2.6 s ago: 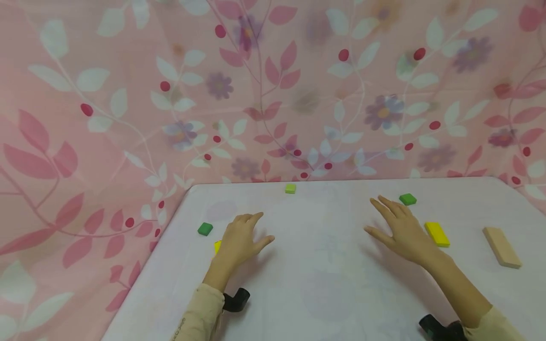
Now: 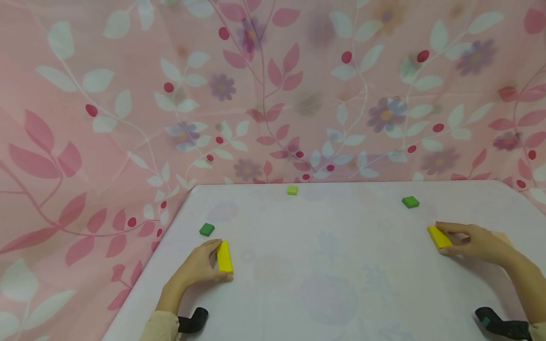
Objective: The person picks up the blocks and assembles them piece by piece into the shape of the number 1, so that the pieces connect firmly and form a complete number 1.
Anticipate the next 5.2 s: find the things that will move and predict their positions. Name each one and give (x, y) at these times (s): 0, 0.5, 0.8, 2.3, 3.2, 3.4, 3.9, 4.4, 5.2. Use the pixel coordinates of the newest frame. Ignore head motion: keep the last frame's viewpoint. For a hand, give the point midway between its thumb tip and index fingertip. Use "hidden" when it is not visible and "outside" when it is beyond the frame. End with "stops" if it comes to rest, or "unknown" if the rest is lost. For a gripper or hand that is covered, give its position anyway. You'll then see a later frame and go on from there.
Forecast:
long yellow block: (224, 258) (225, 259) (227, 258) (240, 252) (263, 234) (271, 233) (292, 232) (306, 232) (328, 247)
left hand: (224, 259) (223, 260) (226, 258) (226, 256) (246, 241) (253, 238) (276, 236) (288, 238) (308, 249)

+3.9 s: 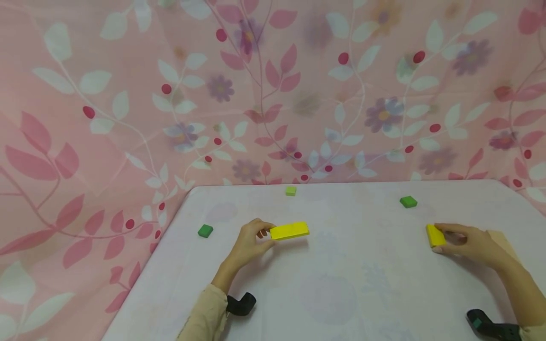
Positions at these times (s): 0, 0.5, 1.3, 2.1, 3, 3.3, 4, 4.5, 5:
long yellow block: (289, 231) (302, 231) (323, 246) (327, 256) stops
short yellow block: (436, 236) (436, 236) hidden (436, 236) (436, 235) (436, 236) (436, 235) (435, 233) (425, 224)
left hand: (274, 236) (287, 238) (306, 249) (312, 258) stops

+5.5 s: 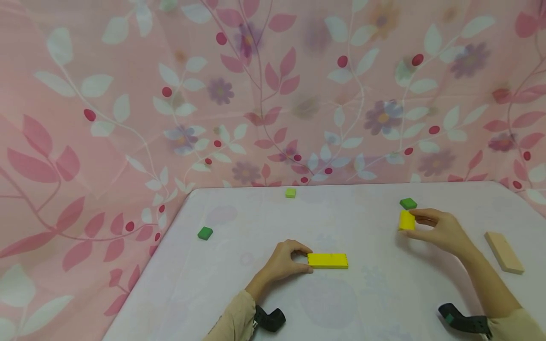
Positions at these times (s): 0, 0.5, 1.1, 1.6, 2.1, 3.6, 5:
short yellow block: (407, 221) (388, 219) (367, 218) (356, 219) (345, 223) (325, 240) (325, 244)
right hand: (408, 223) (388, 221) (366, 221) (355, 222) (343, 225) (323, 243) (326, 243)

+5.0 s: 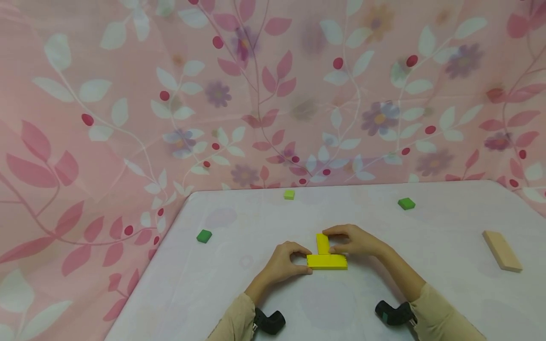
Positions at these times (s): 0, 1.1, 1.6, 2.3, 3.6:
right hand: (325, 244) (325, 245) (325, 244) (339, 235) (416, 226)

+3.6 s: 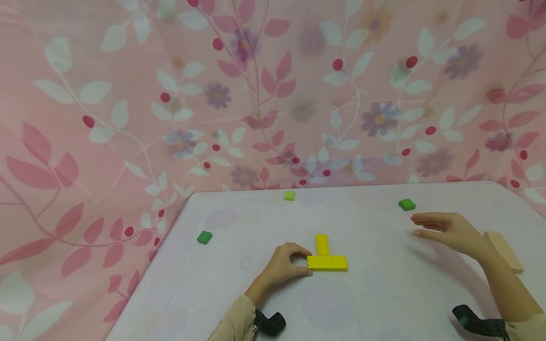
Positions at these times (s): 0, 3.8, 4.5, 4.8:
plain wooden block: (504, 251) (492, 245) (474, 234) (459, 230)
right hand: (416, 227) (501, 241) (479, 229) (461, 228)

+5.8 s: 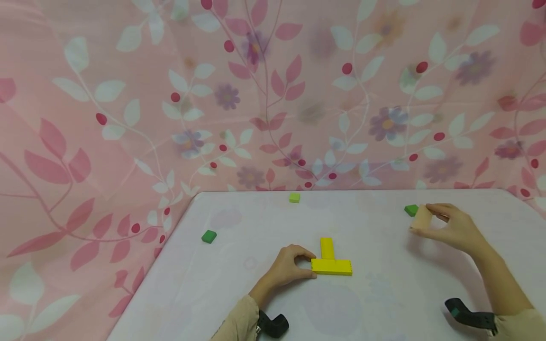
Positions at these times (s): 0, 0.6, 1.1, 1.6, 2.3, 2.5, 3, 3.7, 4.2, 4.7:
plain wooden block: (421, 219) (400, 214) (379, 213) (361, 212) (342, 213) (337, 214) (327, 218) (323, 222) stops
right hand: (423, 220) (401, 215) (379, 213) (360, 212) (340, 213) (334, 214) (324, 218) (320, 222) (316, 222) (316, 224)

